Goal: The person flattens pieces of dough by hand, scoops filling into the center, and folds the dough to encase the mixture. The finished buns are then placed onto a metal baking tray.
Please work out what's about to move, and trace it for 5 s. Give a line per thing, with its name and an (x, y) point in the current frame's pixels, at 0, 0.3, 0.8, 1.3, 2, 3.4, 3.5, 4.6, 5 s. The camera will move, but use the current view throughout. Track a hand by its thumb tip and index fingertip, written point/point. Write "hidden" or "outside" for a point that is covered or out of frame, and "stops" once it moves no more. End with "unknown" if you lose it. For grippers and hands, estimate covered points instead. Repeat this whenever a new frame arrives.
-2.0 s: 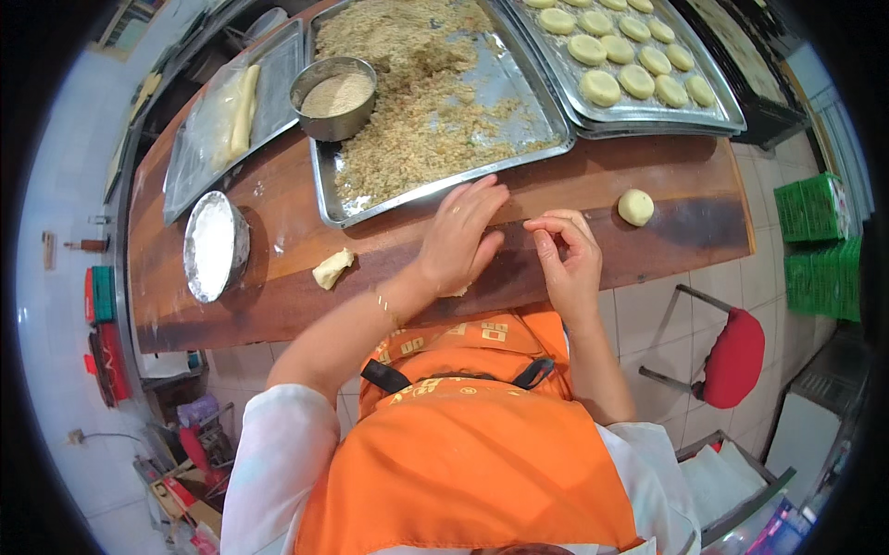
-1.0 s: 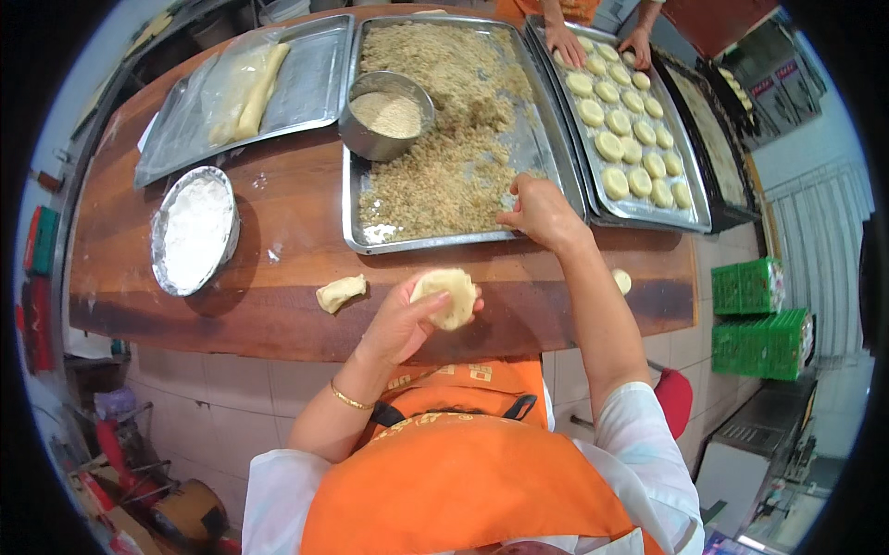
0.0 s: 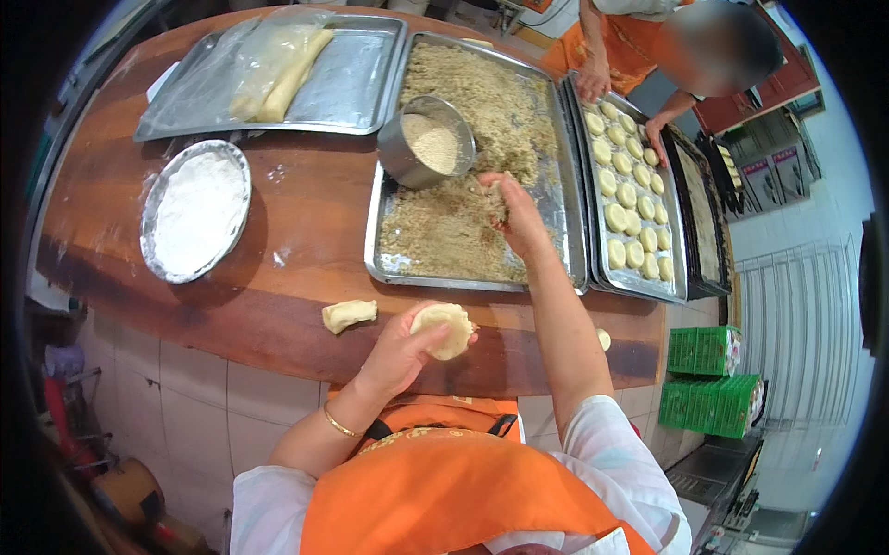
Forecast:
round pale dough wrapper: (442, 330) (447, 329) (445, 319) (463, 257) (475, 224) (466, 238) (465, 240) (473, 249) (469, 248)
clump of brown crumbly filling: (493, 203) (504, 210) (523, 208) (516, 204) (486, 237) (467, 239) (466, 242) hidden hidden
left hand: (447, 326)/(456, 313) (450, 321)/(459, 309) (446, 309)/(457, 300) (464, 244)/(476, 238) (478, 217)/(485, 211) (448, 202)/(463, 207) (446, 202)/(460, 207) (459, 209)/(474, 211) (462, 216)/(471, 225)
right hand: (506, 174)/(487, 188) (510, 184)/(497, 208) (545, 181)/(521, 183) (532, 192)/(513, 190) (485, 238)/(489, 221) (499, 223)/(516, 174) (503, 212)/(530, 160) (468, 243)/(467, 201) (473, 245)/(463, 206)

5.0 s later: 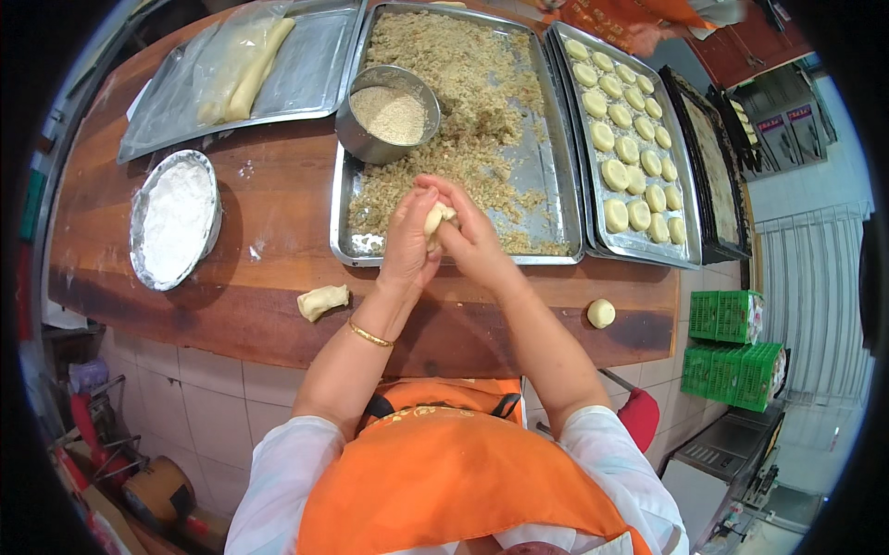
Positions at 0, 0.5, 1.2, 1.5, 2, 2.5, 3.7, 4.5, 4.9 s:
round pale dough wrapper: (438, 221) (435, 212) (402, 217) (394, 232) (422, 258) (413, 264) (441, 301) (471, 257) (478, 266)
clump of brown crumbly filling: hidden (434, 212) (402, 217) (394, 232) (426, 255) (411, 264) hidden hidden hidden
left hand: (426, 187)/(438, 195) (422, 179)/(435, 183) (378, 199)/(407, 196) (376, 208)/(408, 214) (403, 222)/(426, 226) (396, 226)/(416, 239) (430, 261)/(445, 265) (448, 223)/(481, 218) (449, 227)/(492, 222)
right hand: (440, 217)/(426, 176) (475, 178)/(489, 128) (509, 287)/(512, 275) (492, 301)/(497, 290) (426, 262)/(432, 206) (468, 299)/(470, 275) (428, 303)/(419, 249) (441, 274)/(456, 209) (456, 273)/(450, 222)

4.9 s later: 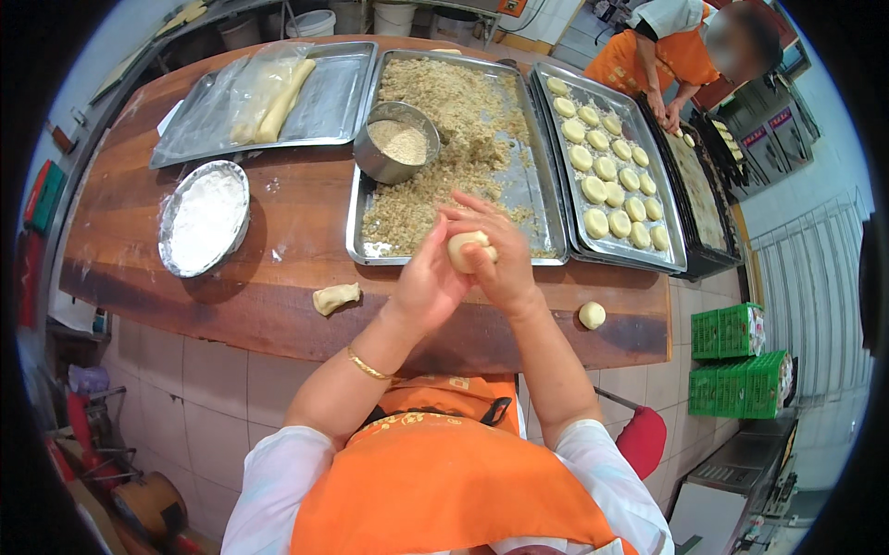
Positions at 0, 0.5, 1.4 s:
round pale dough wrapper: (471, 251) (472, 268) (479, 285)
left hand: (446, 218)/(481, 216) (450, 239)/(476, 246) (454, 257)/(478, 246)
right hand: (452, 254)/(447, 218) (449, 266)/(434, 250) (454, 282)/(425, 255)

